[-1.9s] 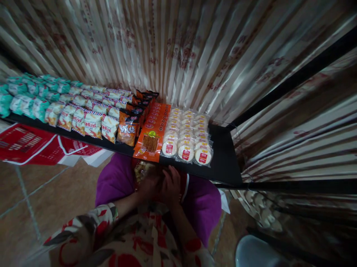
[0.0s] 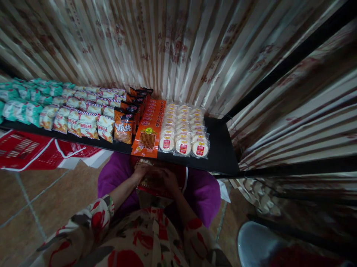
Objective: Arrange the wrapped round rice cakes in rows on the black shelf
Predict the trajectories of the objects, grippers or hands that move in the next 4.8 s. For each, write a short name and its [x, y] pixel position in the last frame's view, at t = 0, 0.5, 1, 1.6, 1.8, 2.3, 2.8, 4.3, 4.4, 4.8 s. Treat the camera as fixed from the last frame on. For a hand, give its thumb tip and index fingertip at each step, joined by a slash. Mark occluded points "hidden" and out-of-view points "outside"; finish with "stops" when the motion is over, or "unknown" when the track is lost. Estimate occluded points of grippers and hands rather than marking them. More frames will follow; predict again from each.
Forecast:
wrapped round rice cake: hidden [160, 177] [165, 177] [168, 172] [169, 171] [170, 166] [169, 156] [175, 153] [179, 154] [188, 154]
left hand: [152, 167]/[151, 170] [157, 173]/[154, 174] [161, 177]/[161, 175] [164, 173]/[163, 173] [166, 172]/[164, 173] [165, 167]/[163, 169] [161, 162]/[161, 153] [167, 162]/[171, 154] [170, 163]/[175, 156] [181, 164]/[187, 157]
right hand: [161, 171]/[157, 170] [167, 171]/[163, 171] [173, 171]/[169, 171] [176, 172]/[173, 169] [176, 173]/[175, 168] [175, 168]/[175, 161] [175, 159]/[175, 153] [181, 156]/[182, 151] [185, 157]/[186, 152] [196, 157]/[197, 153]

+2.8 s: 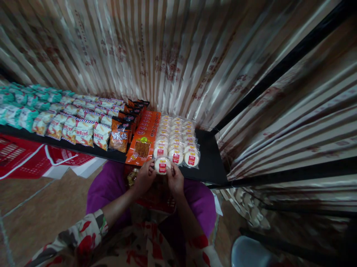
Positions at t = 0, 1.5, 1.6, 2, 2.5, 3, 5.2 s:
wrapped round rice cake: [162, 165] [168, 162] [172, 163] [181, 163] [192, 164] stops
left hand: [154, 171]/[155, 162] [160, 171]/[164, 163] [163, 172]/[168, 165] [174, 173]/[179, 166] [186, 176]/[191, 169] [188, 176]/[190, 170] [139, 184]/[141, 182]
right hand: [168, 168]/[168, 162] [173, 165]/[175, 160] [177, 166]/[178, 161] [187, 166]/[188, 163] [199, 167]/[199, 165] [195, 166]/[198, 162] [148, 184]/[146, 182]

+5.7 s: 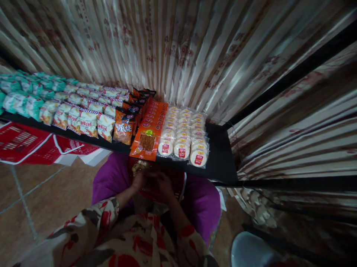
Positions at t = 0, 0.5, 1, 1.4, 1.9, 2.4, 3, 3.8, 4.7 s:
wrapped round rice cake: hidden [157, 177] [161, 180] [165, 174] [170, 168] [179, 163] [181, 157] [182, 156] [183, 154]
left hand: [144, 177]/[148, 173] [152, 176]/[152, 173] [158, 178]/[156, 180] [160, 176]/[158, 177] [164, 174]/[164, 172] [169, 170]/[172, 163] [177, 170]/[183, 164] [178, 171]/[185, 162] [180, 167]/[185, 159]
right hand: [158, 178]/[155, 173] [163, 173]/[161, 170] [168, 172]/[164, 171] [177, 171]/[177, 166] [176, 176]/[174, 172] [186, 169]/[185, 167] [188, 163]/[187, 161] [196, 156]/[204, 147] [195, 152]/[203, 143]

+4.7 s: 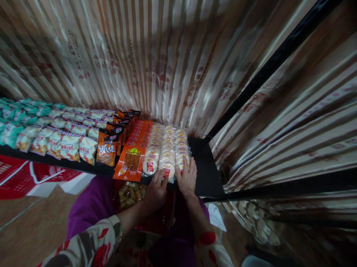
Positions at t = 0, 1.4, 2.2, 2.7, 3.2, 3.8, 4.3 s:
left hand: [164, 185]/[169, 176] [167, 178]/[168, 168] [155, 182]/[159, 177] [151, 176]/[150, 172] [151, 174]/[152, 168] [152, 176]/[152, 163] [159, 181]/[155, 165]
right hand: [178, 167]/[185, 157] [172, 169]/[176, 159] [175, 169]/[176, 159] [175, 168]/[175, 160] [175, 168]/[176, 159] [172, 169]/[178, 159] [173, 168]/[180, 159]

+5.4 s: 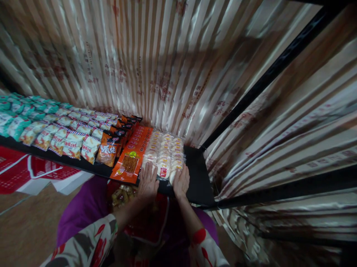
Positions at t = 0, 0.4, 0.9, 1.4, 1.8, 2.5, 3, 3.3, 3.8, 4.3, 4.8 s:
left hand: [157, 180]/[157, 168] [170, 186]/[172, 173] [176, 184]/[178, 173] [178, 183]/[180, 171] [178, 182]/[180, 170] [149, 191]/[151, 178] [150, 191]/[152, 177] [147, 192]/[152, 176] [149, 187]/[152, 177] [152, 185]/[155, 181] [144, 158]/[148, 152]
right hand: [179, 171]/[184, 165] [183, 170]/[187, 166] [190, 167]/[190, 163] [189, 165]/[187, 161] [188, 161]/[185, 158] [172, 177]/[178, 168] [172, 177]/[178, 168] [172, 177]/[178, 168] [171, 177]/[178, 168] [172, 177]/[180, 167] [164, 158]/[168, 148]

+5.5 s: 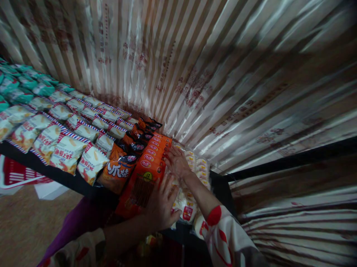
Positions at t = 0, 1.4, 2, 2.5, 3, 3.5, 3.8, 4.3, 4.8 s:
left hand: [181, 213]/[180, 188] [183, 212]/[182, 189] [170, 186]/[170, 173] [158, 174]/[160, 163] stops
right hand: [165, 158]/[164, 154] [168, 158]/[169, 157] [169, 157]/[168, 153] [164, 153]/[162, 146] [160, 143]/[159, 135] unknown

